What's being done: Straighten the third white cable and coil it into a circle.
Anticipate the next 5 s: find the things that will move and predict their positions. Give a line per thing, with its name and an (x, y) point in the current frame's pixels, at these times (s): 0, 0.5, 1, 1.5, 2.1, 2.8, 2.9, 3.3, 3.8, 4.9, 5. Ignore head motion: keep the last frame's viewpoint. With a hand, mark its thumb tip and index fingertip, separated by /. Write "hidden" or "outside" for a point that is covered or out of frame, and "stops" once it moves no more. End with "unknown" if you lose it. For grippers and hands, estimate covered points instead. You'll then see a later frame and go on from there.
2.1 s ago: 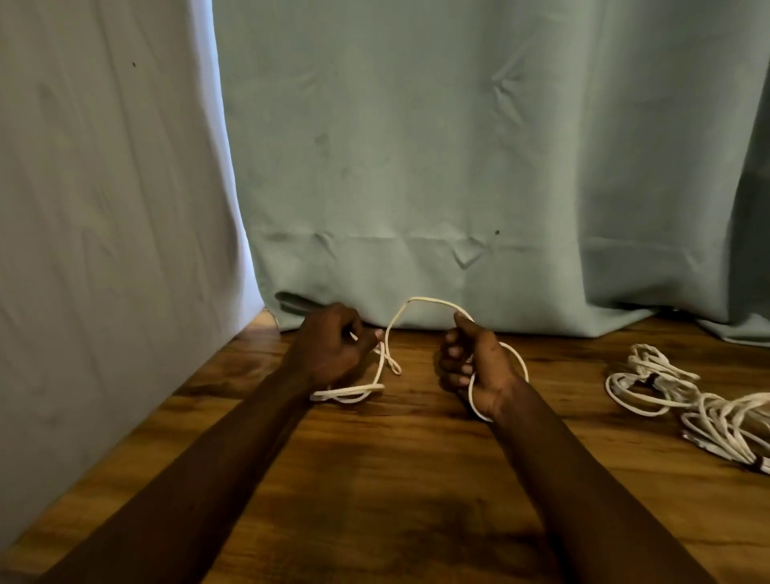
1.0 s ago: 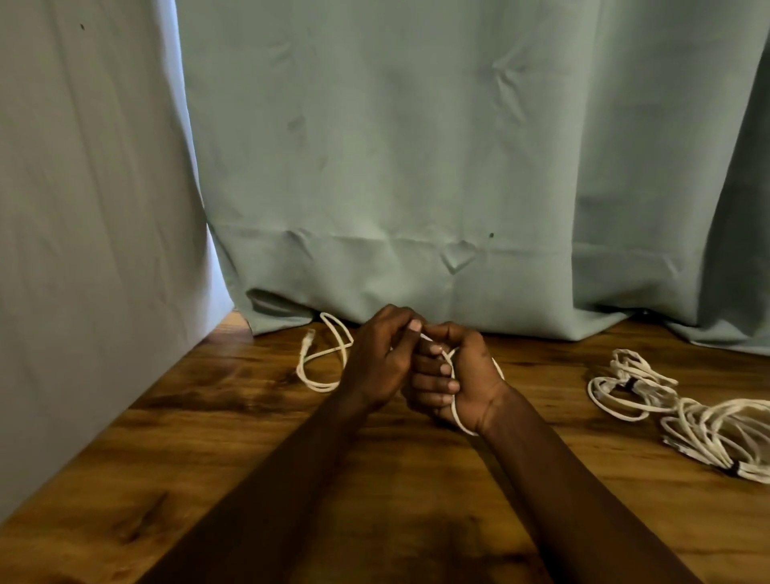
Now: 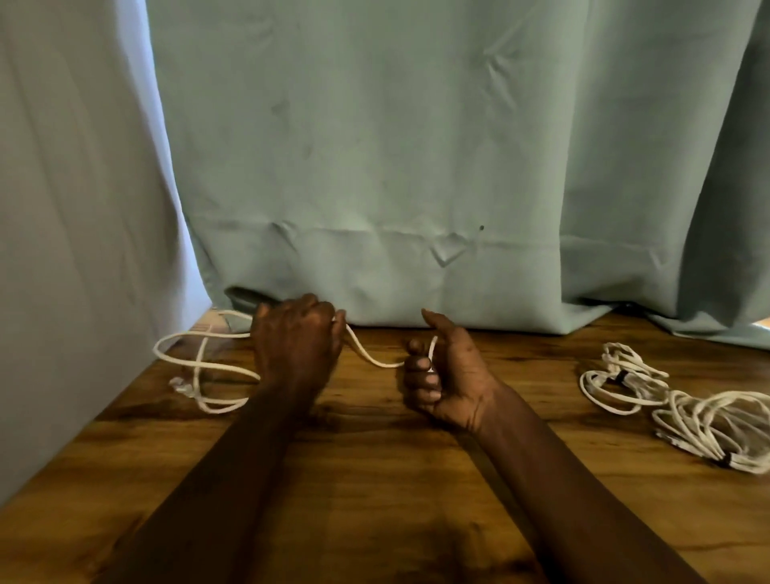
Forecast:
white cable: (367, 356) (401, 370) (378, 318) (407, 318) (459, 314) (378, 346) (377, 343) (417, 313) (444, 308) (420, 389) (426, 378)
left hand: (333, 322)/(320, 334) (418, 361)/(390, 352) (383, 304)/(357, 319) (393, 326)/(398, 325) (435, 403)/(427, 378) (370, 308)/(338, 328) (372, 304)/(346, 334) (386, 327)/(378, 332) (417, 360)/(410, 355) (419, 393)/(426, 368) (420, 395)/(435, 375)
right hand: (417, 314)/(417, 347) (433, 317)/(412, 333) (394, 328)/(415, 353) (446, 299)/(471, 329) (425, 296)/(423, 320) (392, 327)/(425, 353) (395, 320)/(427, 347) (464, 287)/(479, 310) (419, 298)/(413, 333) (480, 280)/(478, 300) (485, 276)/(471, 298)

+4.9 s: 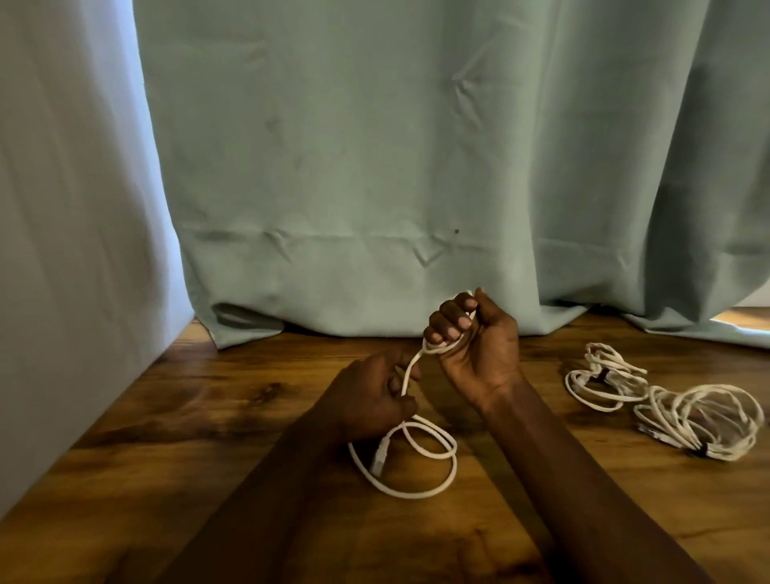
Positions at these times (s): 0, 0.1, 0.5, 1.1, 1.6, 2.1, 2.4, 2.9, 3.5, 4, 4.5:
white cable: (415, 397) (420, 386) (383, 377) (347, 370) (375, 345) (411, 345) (427, 340) (464, 343) (349, 330) (406, 346) (434, 348)
left hand: (413, 401)/(419, 376) (416, 403)/(429, 383) (378, 393)/(389, 378) (353, 308)/(351, 333) (291, 289)/(297, 317) (379, 337)/(369, 303) (428, 370)/(428, 334) (437, 368)/(440, 373) (318, 283)/(319, 260) (362, 308)/(346, 343) (405, 362)/(405, 359)
right hand: (471, 288)/(470, 307) (475, 283)/(464, 306) (369, 335)/(383, 354) (368, 342)/(387, 380) (392, 329)/(423, 362) (434, 307)/(462, 341) (451, 299)/(478, 329) (497, 291)/(488, 310) (368, 340)/(390, 395) (434, 307)/(455, 335) (444, 299)/(446, 328)

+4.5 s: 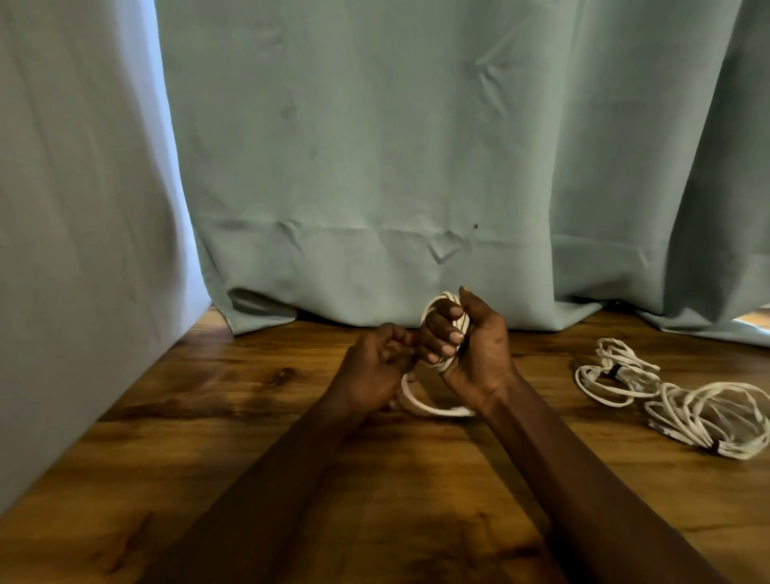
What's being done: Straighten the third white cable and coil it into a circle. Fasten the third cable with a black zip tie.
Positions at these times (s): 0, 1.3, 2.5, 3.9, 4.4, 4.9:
white cable: (443, 337) (426, 349) (412, 389) outside outside outside
black zip tie: hidden hidden hidden outside outside (745, 344)
left hand: (414, 351)/(414, 348) (425, 349)/(441, 288) (419, 305)/(409, 325) outside outside (696, 362)/(714, 342)
right hand: (454, 289)/(455, 317) (445, 289)/(435, 371) (429, 303)/(415, 361) outside outside outside

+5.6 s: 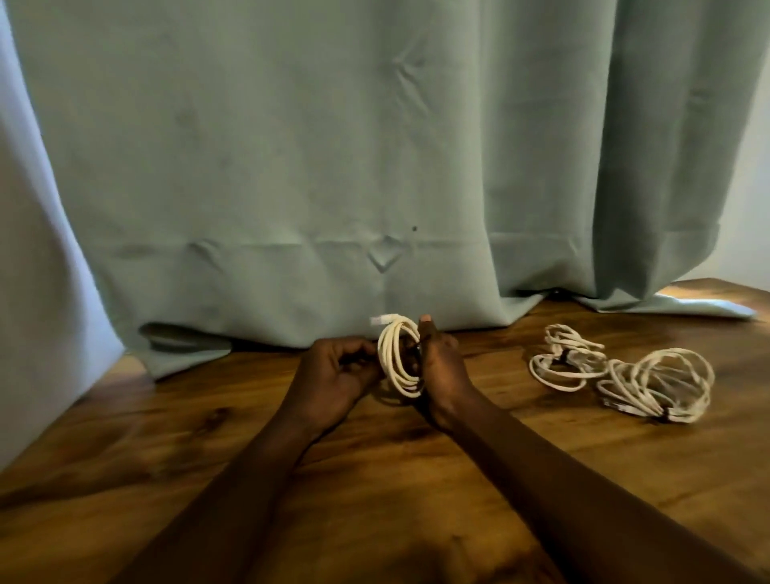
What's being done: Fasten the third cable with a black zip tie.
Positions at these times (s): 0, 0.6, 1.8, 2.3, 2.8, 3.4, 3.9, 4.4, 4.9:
white cable: (399, 355) (388, 371) (391, 373) (388, 404) (390, 409) (392, 411) (398, 405) stops
black zip tie: (511, 313) (414, 316) (391, 321) (369, 354) (373, 367) (377, 378) stops
left hand: (385, 367)/(392, 360) (399, 351)/(364, 317) (381, 360)/(387, 347) (357, 347)/(357, 336) (364, 356)/(362, 347) stops
right hand: (421, 316)/(399, 337) (399, 323)/(379, 347) (385, 326)/(383, 327) (366, 361)/(368, 365) (371, 363)/(369, 373) (374, 368)/(365, 373) (374, 364)/(360, 366) (378, 370)/(361, 380) (376, 371)/(373, 386)

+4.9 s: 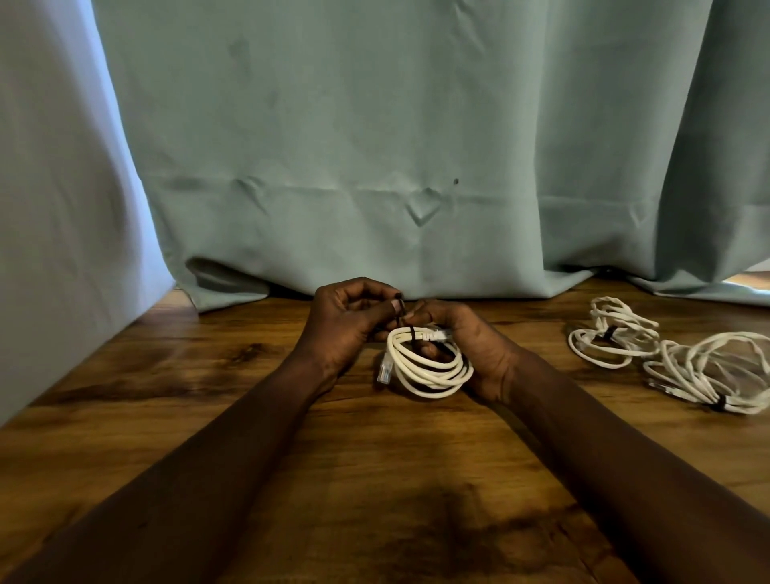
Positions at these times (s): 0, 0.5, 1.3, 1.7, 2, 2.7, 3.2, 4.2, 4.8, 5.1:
right hand: (407, 322)/(402, 334) (404, 306)/(398, 314) (406, 309)/(400, 316) (403, 308)/(397, 313) (403, 306)/(394, 311) (405, 310)/(398, 316) (401, 310)/(393, 320) (405, 303)/(397, 320) (394, 302)/(397, 302) (395, 302)/(398, 309)

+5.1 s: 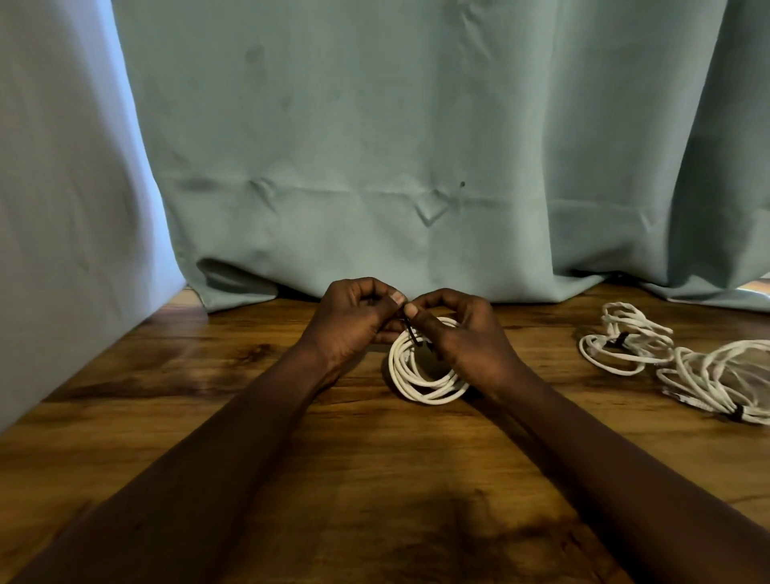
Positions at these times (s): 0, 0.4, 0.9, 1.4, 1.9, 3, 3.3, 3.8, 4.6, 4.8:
white cable: (426, 365) (432, 363) (436, 365) (433, 363) (426, 372) (421, 371) (425, 371) (403, 360) (417, 338) (412, 338)
black zip tie: (411, 332) (414, 332) (409, 319) (403, 319) (393, 320) (407, 327) (398, 299) (389, 288) (415, 306) (411, 303)
left hand: (399, 298)/(403, 306) (410, 307)/(409, 310) (398, 293)/(404, 305) (394, 291)/(399, 306) (379, 287)/(381, 305) (402, 301)/(398, 295) (405, 303)/(404, 308) (392, 286)/(391, 291) (411, 327)/(415, 314) (405, 327)/(410, 313)
right hand: (404, 305)/(407, 312) (404, 308)/(404, 314) (410, 315)/(403, 326) (405, 315)/(402, 321) (402, 319)/(395, 333) (405, 325)/(401, 330) (406, 328)/(407, 327) (401, 325)/(401, 319) (421, 304)/(419, 296) (421, 303)/(423, 288)

